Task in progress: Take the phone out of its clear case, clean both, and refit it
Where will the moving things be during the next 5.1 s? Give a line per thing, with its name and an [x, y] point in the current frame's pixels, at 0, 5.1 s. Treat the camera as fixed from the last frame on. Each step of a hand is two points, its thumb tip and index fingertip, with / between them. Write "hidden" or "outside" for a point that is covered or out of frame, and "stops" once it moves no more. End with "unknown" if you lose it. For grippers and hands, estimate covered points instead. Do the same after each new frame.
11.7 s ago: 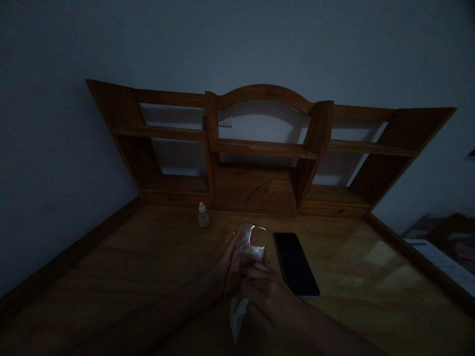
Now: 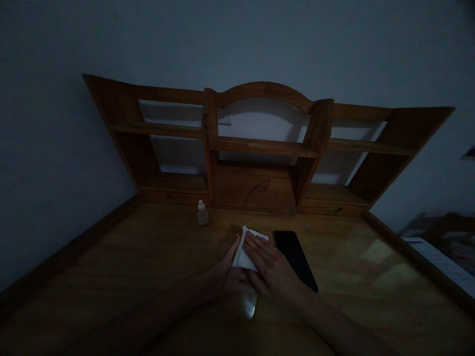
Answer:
white cleaning wipe: [247, 248] [236, 307]
right hand: [254, 271]/[242, 244] [248, 309]/[248, 322]

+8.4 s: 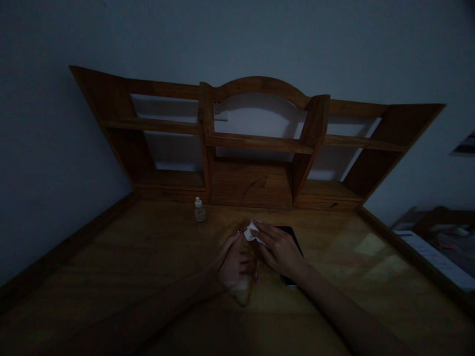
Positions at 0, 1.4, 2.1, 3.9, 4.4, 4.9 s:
clear phone case: [240, 262] [237, 257] [249, 255] [248, 252] [249, 250] [253, 254]
white cleaning wipe: [252, 232] [260, 248] [275, 223] [243, 255] [242, 273] [259, 280]
left hand: [240, 234]/[257, 242] [237, 232]/[250, 246] [248, 253]/[252, 241] [237, 229]/[253, 238] [248, 247]/[251, 231] [248, 246]/[250, 229]
right hand: [262, 245]/[250, 233] [267, 239]/[256, 231] [286, 221]/[283, 215] [245, 282]/[226, 266] [248, 282]/[235, 287] [260, 264]/[251, 275]

